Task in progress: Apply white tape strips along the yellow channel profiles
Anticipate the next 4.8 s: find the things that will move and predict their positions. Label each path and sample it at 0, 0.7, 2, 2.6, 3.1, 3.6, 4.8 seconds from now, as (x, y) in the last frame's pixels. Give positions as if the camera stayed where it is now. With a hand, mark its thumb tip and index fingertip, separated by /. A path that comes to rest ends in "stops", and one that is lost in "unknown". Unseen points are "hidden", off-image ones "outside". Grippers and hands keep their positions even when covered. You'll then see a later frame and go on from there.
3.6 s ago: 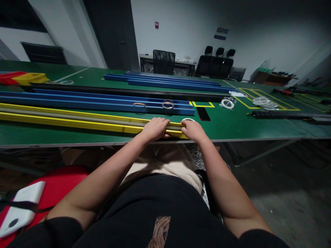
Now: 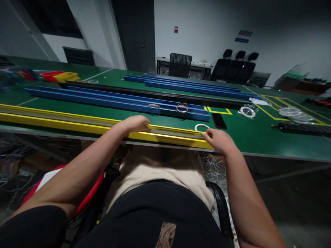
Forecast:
long yellow channel profile: (109, 127) (125, 129) (102, 75) (245, 48) (195, 139) (189, 139) (187, 139)
left hand: (150, 131)/(144, 130) (159, 142)/(165, 150) unknown
right hand: (202, 135)/(206, 137) (188, 144)/(192, 130) (142, 165)/(149, 140) (221, 119)/(241, 98) (221, 151)/(233, 145) (213, 149)/(218, 146) unknown

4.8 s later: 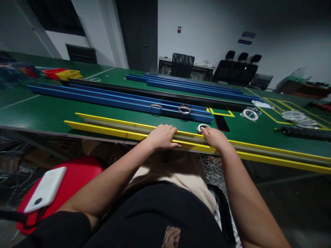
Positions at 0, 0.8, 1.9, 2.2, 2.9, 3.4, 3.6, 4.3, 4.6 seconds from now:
long yellow channel profile: (191, 142) (186, 140) (229, 143) (247, 146) (250, 146) (250, 146) (250, 146) (250, 146) (248, 145)
white tape roll: hidden (202, 131) (208, 127) (226, 130) (193, 134) (191, 133) (199, 136) (209, 135) (209, 135)
left hand: (180, 146)/(175, 133) (180, 146)/(176, 132) (185, 140)/(177, 130) (186, 144)/(186, 129) (183, 137)/(185, 128) (171, 127)/(167, 128) (162, 129)/(159, 130) (155, 132)/(153, 134) (156, 132)/(156, 129)

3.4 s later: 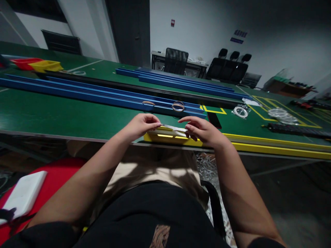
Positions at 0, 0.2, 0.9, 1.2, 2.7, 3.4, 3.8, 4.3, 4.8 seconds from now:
long yellow channel profile: (241, 144) (241, 144) (241, 144) (239, 142) (226, 142) (207, 139) (195, 139) (169, 138) (161, 137)
white tape roll: (184, 132) (192, 135) (203, 133) (202, 133) hidden hidden (205, 137) (209, 138) (213, 139)
left hand: (163, 126)/(159, 126) (155, 127)/(152, 128) (147, 130)/(145, 132) (148, 130)/(149, 127) (134, 129)/(132, 128) (185, 135)/(185, 134) (177, 134)/(175, 134) (144, 132)/(141, 132) (191, 139)/(189, 136)
right hand: (185, 128)/(179, 123) (185, 132)/(184, 126) (181, 131)/(182, 131) (181, 131)/(181, 130) (195, 134)/(202, 132) (195, 134)/(200, 132) (198, 133)/(195, 131) (199, 138)/(203, 134) unknown

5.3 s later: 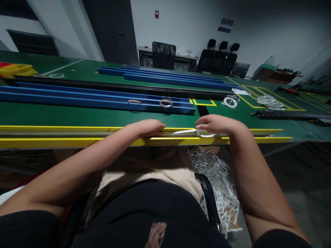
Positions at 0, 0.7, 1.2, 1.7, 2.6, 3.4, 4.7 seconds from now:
long yellow channel profile: (145, 137) (128, 135) (130, 136) (98, 131) (107, 131) (99, 132) (95, 132)
white tape roll: (206, 132) (198, 133) (193, 133) (193, 132) (192, 131) (210, 128) (197, 129)
left hand: (164, 134)/(161, 134) (160, 134)/(157, 132) (176, 134)/(174, 132) (126, 130)/(120, 130) (173, 132)/(171, 130) (167, 131)/(162, 129) (144, 132)/(147, 125)
right hand: (196, 128)/(196, 128) (185, 132)/(189, 128) (185, 131)/(186, 130) (181, 131)/(190, 127) (182, 128)/(187, 128) (189, 128)/(189, 126) (188, 130)/(190, 123)

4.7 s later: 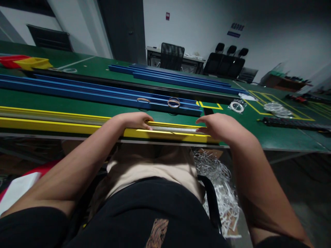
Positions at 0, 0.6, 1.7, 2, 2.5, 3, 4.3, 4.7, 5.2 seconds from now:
long yellow channel profile: (106, 126) (106, 126) (98, 126) (91, 125) (93, 125) (89, 125) stops
white tape roll: (204, 130) (218, 129) (199, 134) (199, 132) (198, 130) (197, 127) (197, 127) (192, 126) (188, 127)
left hand: (151, 130)/(153, 123) (153, 129)/(151, 127) (154, 129)/(151, 129) (143, 127)/(140, 126) (174, 131)/(173, 128) (178, 130)/(177, 128) stops
right hand: (196, 131)/(197, 124) (193, 132)/(197, 128) (188, 128)/(190, 127) (184, 130)/(189, 128) (182, 129)/(188, 128) (180, 129)/(180, 129) (197, 127)/(194, 120) (189, 131)/(188, 123) (185, 130)/(186, 133)

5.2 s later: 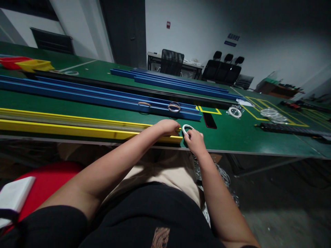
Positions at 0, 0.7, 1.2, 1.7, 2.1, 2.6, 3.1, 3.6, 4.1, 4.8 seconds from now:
long yellow channel profile: (92, 127) (92, 127) (92, 127) (92, 127) (35, 126) (87, 129) (147, 134) (169, 136) (207, 139) (234, 141)
white tape roll: (188, 131) (191, 111) (188, 110) stops
left hand: (178, 135)/(176, 132) (179, 135)/(177, 132) (179, 134)/(177, 133) (182, 135)/(178, 132) (157, 133)/(155, 129) (156, 136)/(148, 128) (151, 138)/(147, 125) (163, 141)/(158, 126) (180, 141)/(174, 130) (177, 136)/(176, 127)
right hand: (185, 134)/(186, 138) (191, 117)/(189, 116) (188, 114)/(189, 110) (193, 112)/(191, 111) (151, 141)/(157, 125) (198, 132)/(199, 130) (216, 129)/(215, 131) (204, 130)/(205, 133) (182, 128)/(184, 132) (188, 131)/(189, 130)

